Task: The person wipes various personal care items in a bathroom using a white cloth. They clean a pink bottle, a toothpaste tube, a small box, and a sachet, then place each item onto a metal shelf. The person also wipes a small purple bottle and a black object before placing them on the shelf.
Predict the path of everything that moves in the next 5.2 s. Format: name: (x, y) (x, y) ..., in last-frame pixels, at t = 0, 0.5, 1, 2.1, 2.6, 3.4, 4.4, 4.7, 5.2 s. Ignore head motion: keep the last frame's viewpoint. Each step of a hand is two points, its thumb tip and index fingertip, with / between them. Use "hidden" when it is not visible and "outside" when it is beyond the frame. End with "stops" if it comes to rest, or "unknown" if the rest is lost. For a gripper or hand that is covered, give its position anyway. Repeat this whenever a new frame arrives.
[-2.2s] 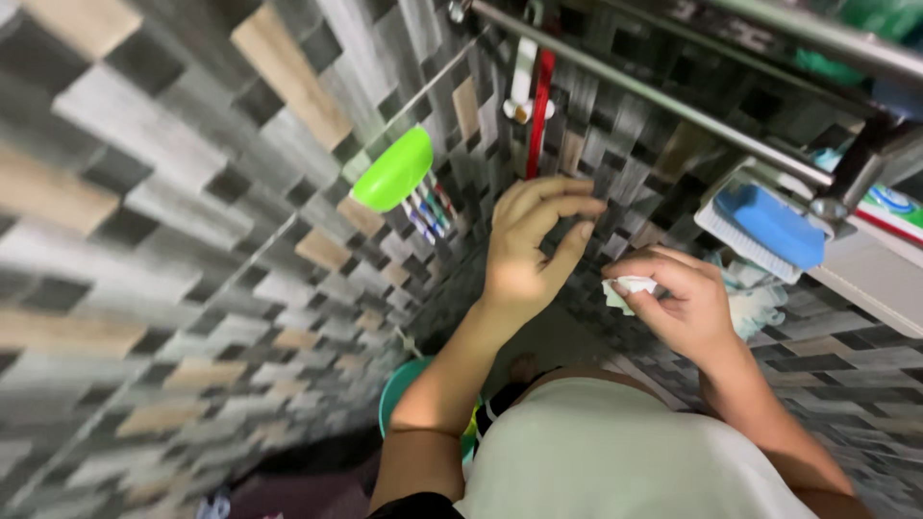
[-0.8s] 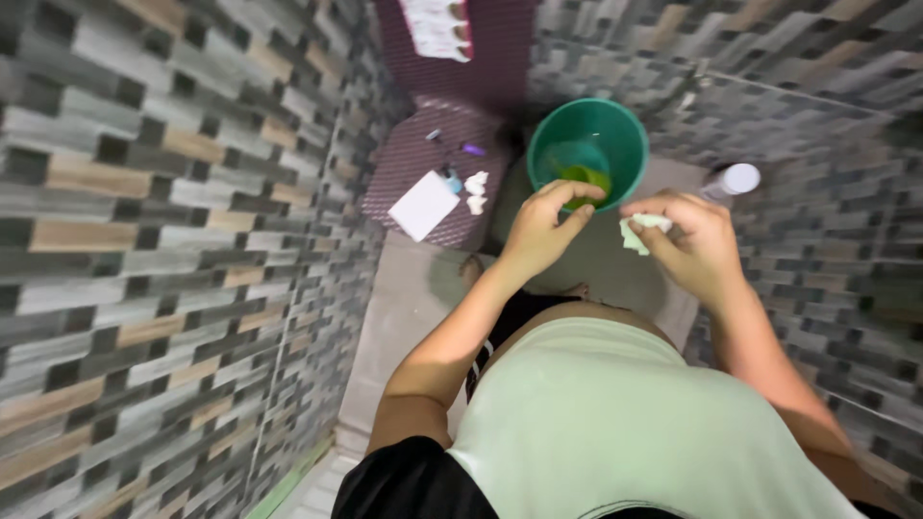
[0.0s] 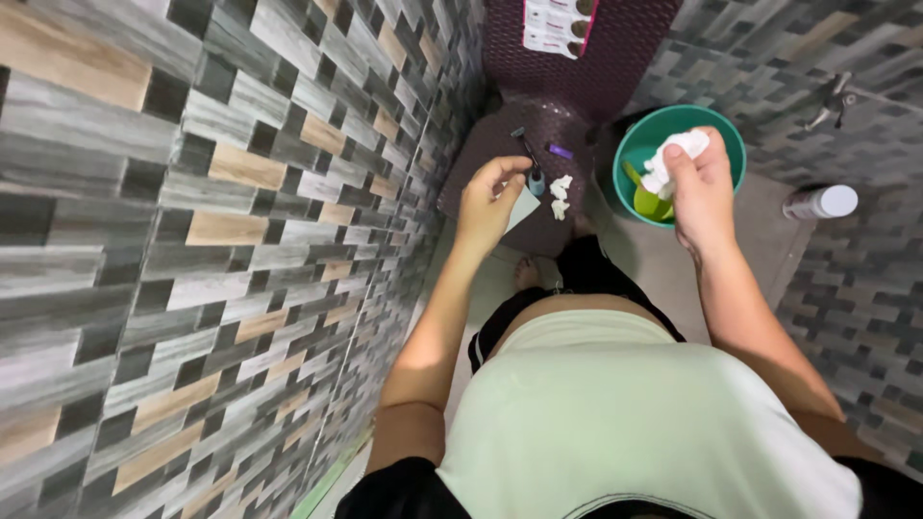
crumpled white cloth: (672, 160) (634, 78) (595, 41) (588, 11) (612, 18) (632, 82) (740, 181) outside (861, 157)
white and pink Dove sachet strip: (558, 26) (558, 26) (558, 26) outside outside (570, 77) (659, 133) (713, 147) (779, 172)
left hand: (522, 175)/(527, 161) (535, 68)/(531, 46) outside outside outside (487, 100)/(495, 95) (603, 128)/(621, 111) (648, 117)/(700, 111) (733, 152)/(782, 126)
right hand: (671, 145)/(674, 140) (643, 59)/(630, 55) (602, 20)/(600, 12) outside outside (635, 52)/(617, 47) (743, 159)/(733, 150) outside (837, 168)/(852, 155)

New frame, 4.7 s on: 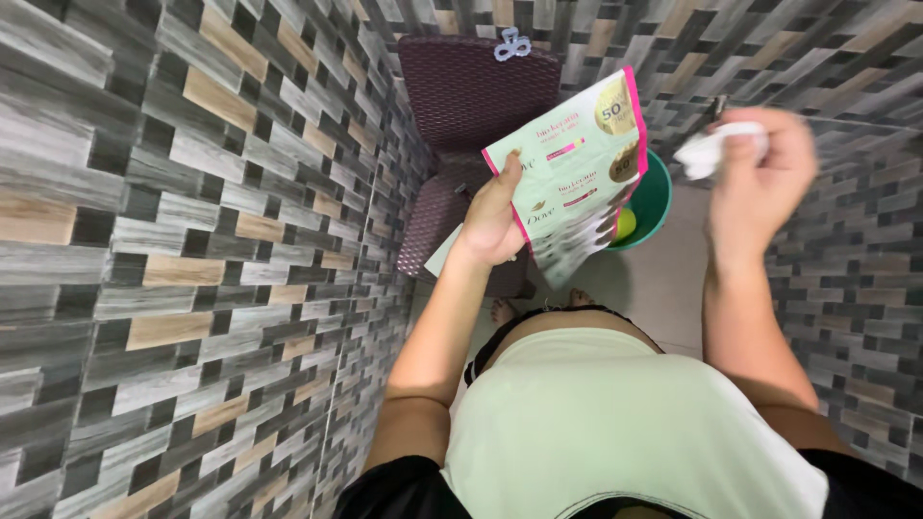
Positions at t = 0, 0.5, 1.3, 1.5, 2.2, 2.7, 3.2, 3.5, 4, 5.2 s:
crumpled white cloth: (714, 150) (656, 161) (737, 125) hidden hidden hidden hidden hidden hidden hidden
white and pink Dove sachet strip: (571, 170) (616, 182) (636, 176) (669, 152) (647, 132) (621, 145) (624, 148) (608, 162) (628, 150) (642, 151)
left hand: (511, 156)/(555, 144) (569, 173)/(611, 145) (587, 161)/(640, 125) (597, 156)/(640, 120) (571, 130)/(617, 89) (552, 135)/(604, 91) (565, 146)/(611, 113) (549, 151)/(599, 107) (567, 161)/(612, 138) (701, 231)/(601, 126)
right hand: (727, 126)/(725, 128) (647, 172)/(645, 161) (630, 209)/(700, 105) (578, 254)/(626, 154) (562, 268)/(594, 174) (597, 247)/(636, 159) (598, 212)/(628, 109) (604, 223)/(639, 124) (588, 223)/(612, 121) (679, 190)/(684, 154)

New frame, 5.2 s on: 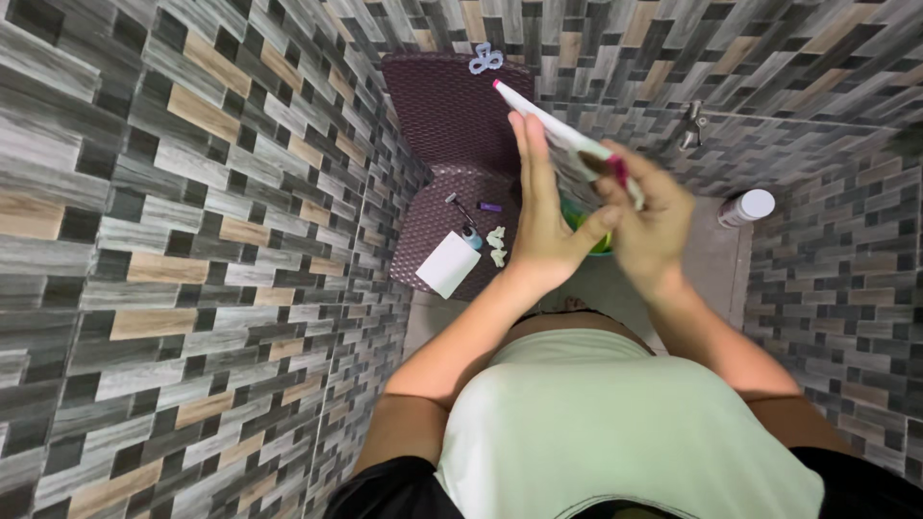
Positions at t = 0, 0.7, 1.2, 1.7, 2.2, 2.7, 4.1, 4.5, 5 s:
white and pink Dove sachet strip: (570, 147) (539, 156) (556, 141) (545, 144) (541, 141) (540, 133) (526, 132) (588, 150) (576, 190)
left hand: (618, 218)/(523, 124) (501, 162)/(514, 108) (476, 184)/(513, 113) (436, 180)/(507, 107) (491, 168)/(509, 116) (481, 159)/(506, 112) (488, 166)/(472, 93) (528, 170)/(494, 114) (540, 227)/(561, 183)
right hand: (604, 181)/(607, 148) (552, 211)/(558, 106) (516, 284)/(519, 172) (496, 297)/(486, 184) (524, 245)/(532, 142) (498, 259)/(514, 158) (583, 193)/(559, 171) (606, 164)/(613, 145) (612, 146)/(626, 127)

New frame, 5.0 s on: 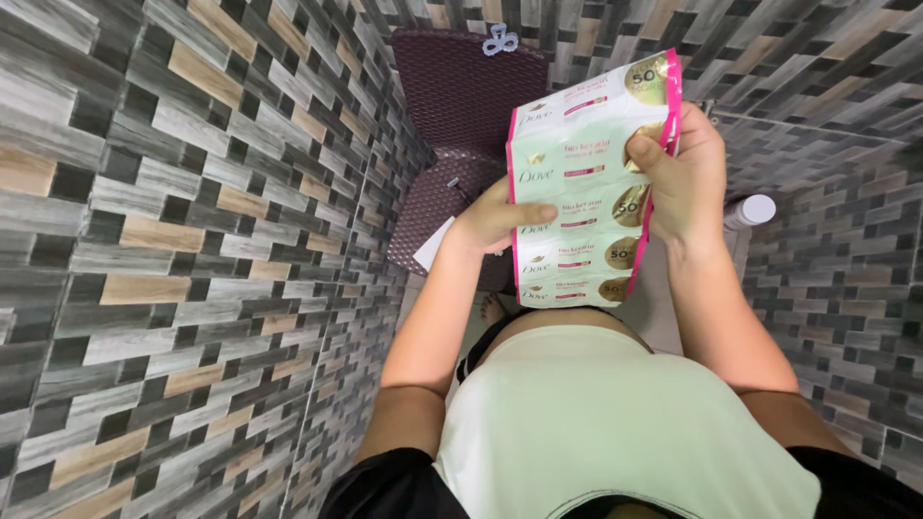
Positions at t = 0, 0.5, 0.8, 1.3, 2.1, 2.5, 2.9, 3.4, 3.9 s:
crumpled white cloth: hidden (675, 110) (622, 96) hidden hidden hidden (731, 162) (798, 196) (878, 237)
white and pink Dove sachet strip: (588, 180) (570, 178) (561, 183) (561, 179) (562, 126) (572, 135) (618, 169) (699, 200) (799, 205)
left hand: (549, 215)/(573, 172) (553, 191)/(488, 116) (556, 195)/(480, 105) (530, 198)/(486, 98) (506, 131)/(463, 80) (518, 136)/(470, 86) (582, 184)/(532, 109) (635, 234)/(679, 158) (678, 229)/(715, 156)
right hand: (629, 137)/(646, 118) (675, 122)/(685, 87) (615, 161)/(608, 114) (526, 245)/(537, 156) (532, 233)/(560, 147) (594, 214)/(577, 198) (766, 158)/(741, 129) (749, 181)/(730, 172) (910, 205)/(914, 186)

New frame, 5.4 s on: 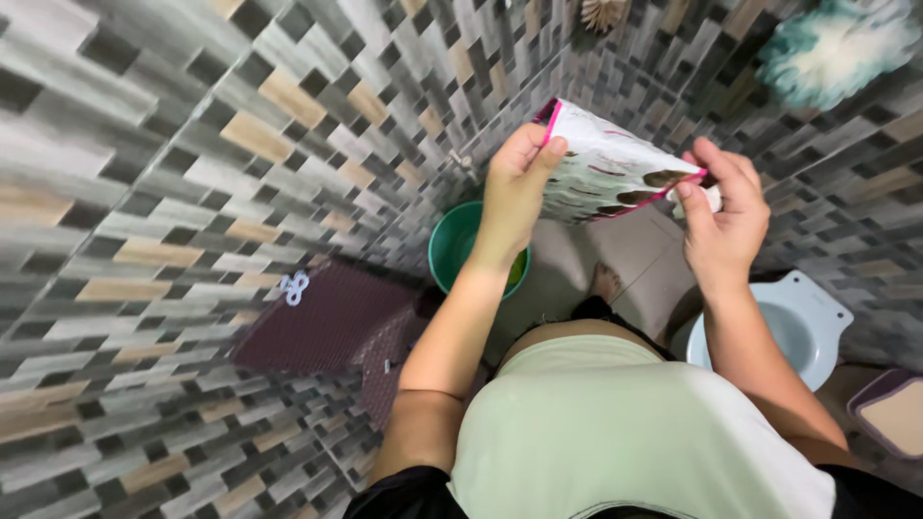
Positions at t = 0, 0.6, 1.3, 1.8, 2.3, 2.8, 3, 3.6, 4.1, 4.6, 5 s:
crumpled white cloth: (698, 200) (731, 117) outside outside outside outside outside outside outside outside outside
white and pink Dove sachet strip: (613, 166) (620, 88) outside outside outside outside outside outside outside outside outside
left hand: (559, 143)/(565, 148) (591, 27)/(592, 22) outside outside outside outside outside outside outside outside outside
right hand: (682, 180)/(698, 151) (735, 57)/(695, 84) outside outside outside outside outside outside outside outside outside

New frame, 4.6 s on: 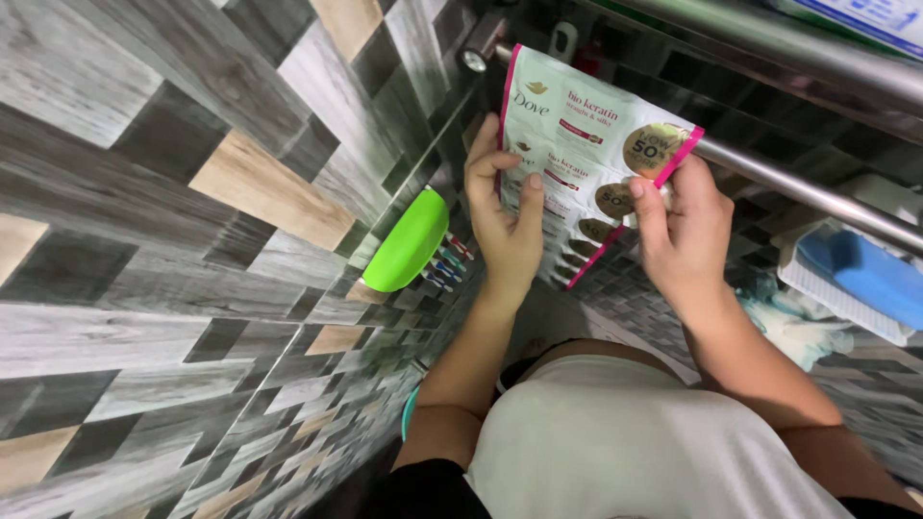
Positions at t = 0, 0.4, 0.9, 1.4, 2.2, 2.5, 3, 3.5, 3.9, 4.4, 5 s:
crumpled white cloth: (642, 211) (631, 196) (670, 256) (670, 381) outside outside outside outside outside outside hidden
white and pink Dove sachet strip: (588, 151) (581, 139) (564, 153) (564, 153) hidden hidden hidden hidden hidden hidden hidden
left hand: (536, 175)/(515, 158) (533, 189)/(516, 174) (543, 245)/(527, 234) (574, 376)/(563, 369) outside outside outside outside outside outside outside
right hand: (638, 177)/(651, 155) (622, 167)/(637, 147) (652, 239)/(679, 193) (655, 367)/(642, 357) outside outside outside outside outside outside outside

